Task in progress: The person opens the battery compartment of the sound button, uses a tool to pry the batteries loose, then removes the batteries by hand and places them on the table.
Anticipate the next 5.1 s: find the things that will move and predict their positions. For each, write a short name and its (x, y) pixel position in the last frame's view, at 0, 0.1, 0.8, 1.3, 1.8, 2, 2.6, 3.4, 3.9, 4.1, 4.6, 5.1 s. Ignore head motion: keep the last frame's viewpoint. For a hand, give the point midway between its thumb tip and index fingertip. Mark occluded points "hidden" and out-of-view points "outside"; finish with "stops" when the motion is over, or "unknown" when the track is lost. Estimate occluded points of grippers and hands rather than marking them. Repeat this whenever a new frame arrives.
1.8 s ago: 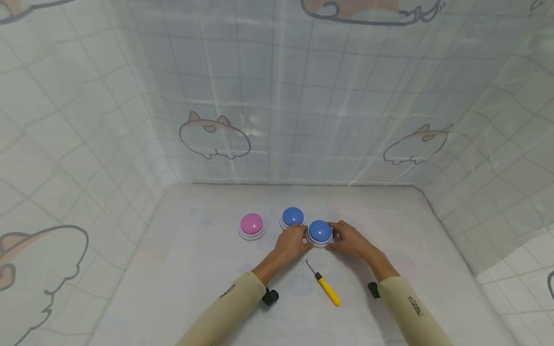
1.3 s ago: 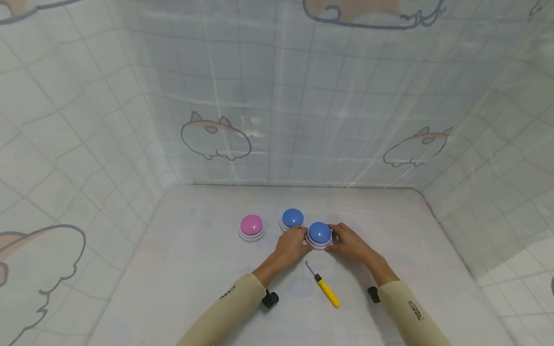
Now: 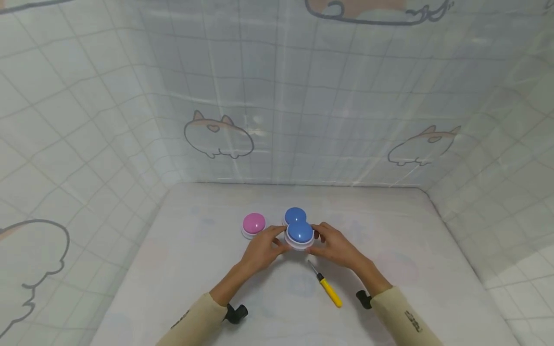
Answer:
right hand: (299, 242) (297, 242) (298, 239) (300, 239) (302, 239) (303, 238) (303, 237) (300, 230) stops

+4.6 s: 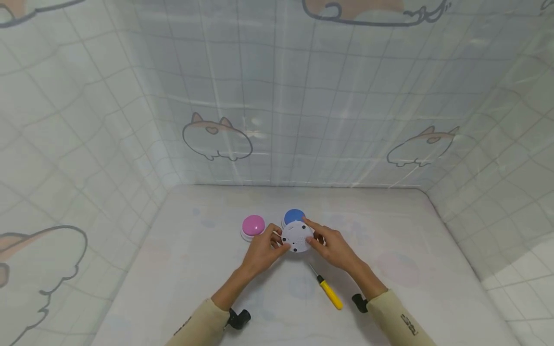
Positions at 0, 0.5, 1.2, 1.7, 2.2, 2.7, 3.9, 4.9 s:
blue sound button with white base: (297, 236) (297, 233) (298, 231) (297, 233) (297, 232) (297, 231) (296, 235) (291, 252)
left hand: (278, 242) (279, 239) (279, 232) (278, 233) (277, 235) (278, 235) (278, 242) (275, 257)
right hand: (298, 232) (300, 233) (298, 232) (299, 233) (301, 232) (302, 228) (300, 231) (293, 248)

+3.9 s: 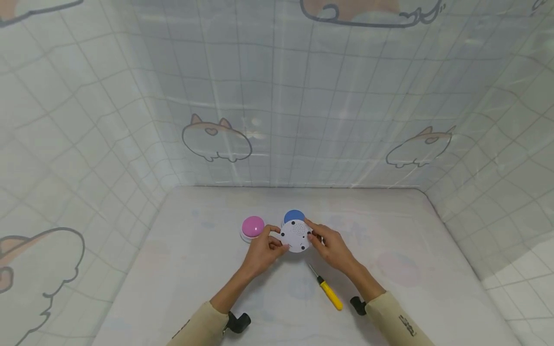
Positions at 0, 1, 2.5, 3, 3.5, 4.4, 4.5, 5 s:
blue sound button with white base: (295, 235) (290, 252) stops
left hand: (277, 242) (274, 258) (280, 253) stops
right hand: (300, 231) (293, 248) (289, 254) (288, 254) (284, 256) stops

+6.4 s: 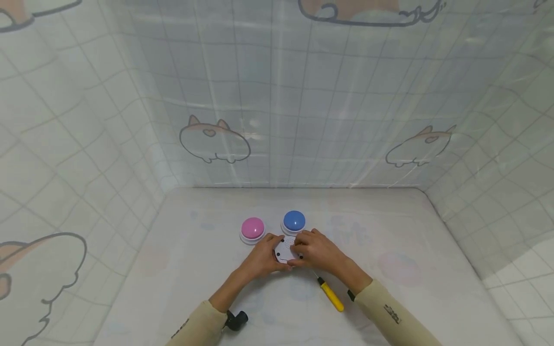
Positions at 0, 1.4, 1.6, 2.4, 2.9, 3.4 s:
small white battery cover: (287, 256) (288, 254) (289, 256) (313, 240) (355, 227) (361, 222)
right hand: (284, 262) (284, 262) (284, 263) (307, 245) (351, 229) (356, 225)

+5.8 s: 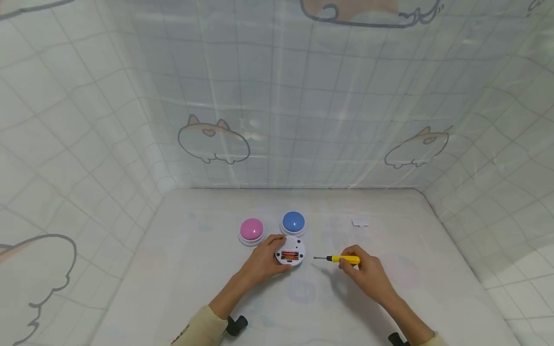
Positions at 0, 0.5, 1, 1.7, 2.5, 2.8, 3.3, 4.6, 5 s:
yellow-handled screwdriver: (343, 259) (333, 250) (323, 248) (315, 248) (322, 247) (324, 246) (315, 251) (324, 244) (320, 249)
right hand: (334, 262) (323, 253) (313, 251) (301, 251) (310, 247) (312, 246) (303, 254) (312, 244) (308, 250)

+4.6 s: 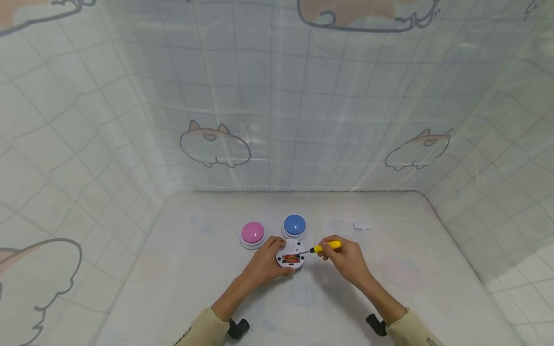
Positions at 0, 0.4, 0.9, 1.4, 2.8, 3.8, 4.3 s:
yellow-handled screwdriver: (325, 247) (321, 252) (320, 253) (318, 253) (316, 253) stops
right hand: (313, 247) (309, 253) (309, 255) (308, 257) (305, 258) stops

